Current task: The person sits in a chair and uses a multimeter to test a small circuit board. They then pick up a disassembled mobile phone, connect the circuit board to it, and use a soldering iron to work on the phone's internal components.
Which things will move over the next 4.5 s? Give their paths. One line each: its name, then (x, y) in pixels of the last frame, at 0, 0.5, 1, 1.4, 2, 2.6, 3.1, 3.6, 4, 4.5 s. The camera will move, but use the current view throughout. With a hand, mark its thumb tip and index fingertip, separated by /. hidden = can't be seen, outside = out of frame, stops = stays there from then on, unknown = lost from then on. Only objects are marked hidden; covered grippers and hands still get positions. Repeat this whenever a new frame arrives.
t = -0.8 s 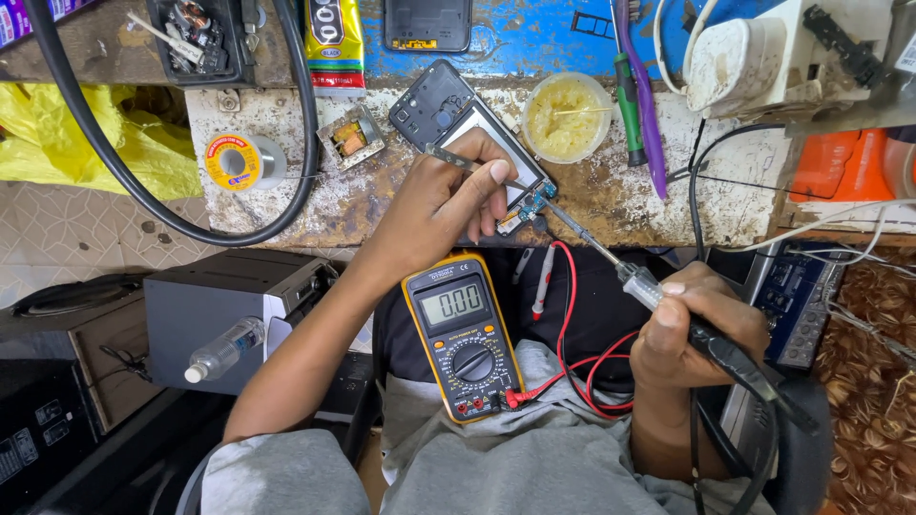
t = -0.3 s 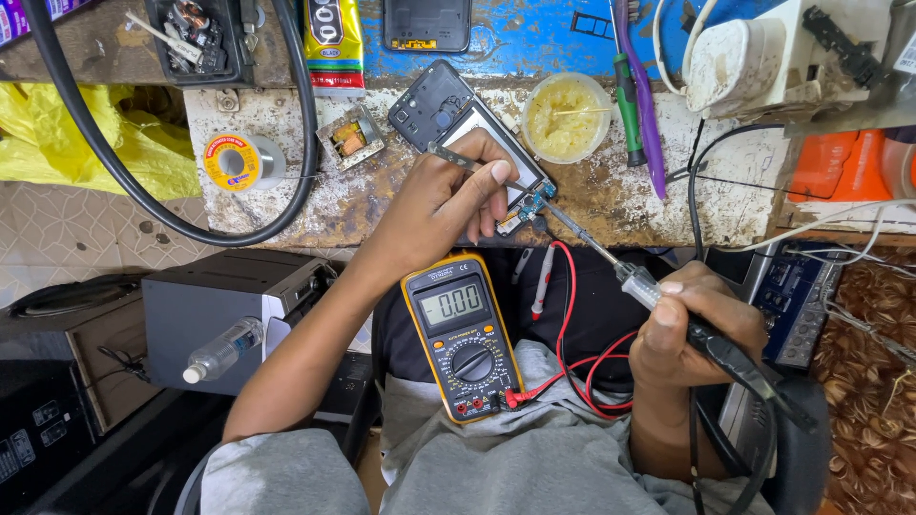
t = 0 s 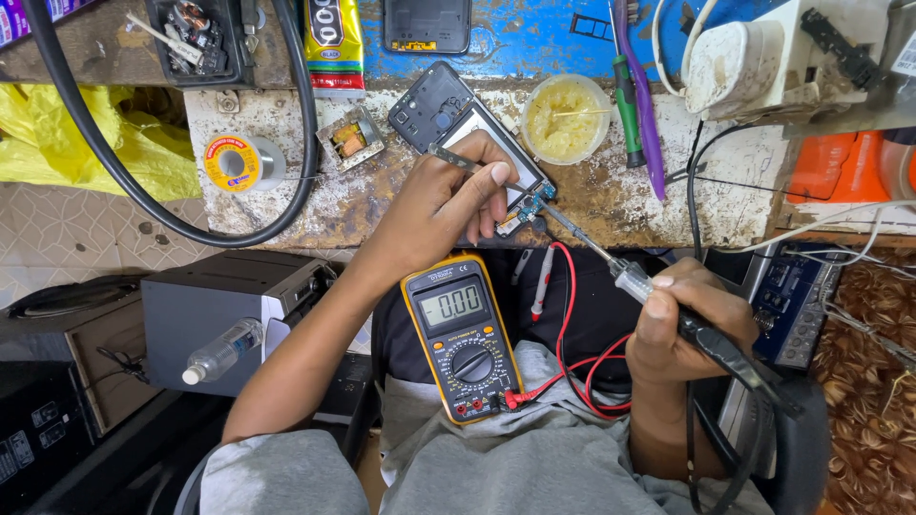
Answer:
right hand: (663, 296)/(676, 289) (654, 292)/(666, 284) (654, 293)/(666, 286) (652, 292)/(663, 284) (654, 304)/(661, 297) (647, 296)/(657, 289) (643, 293)/(650, 286) (656, 298)/(667, 293) (671, 308)/(688, 302) (683, 316)/(700, 311)

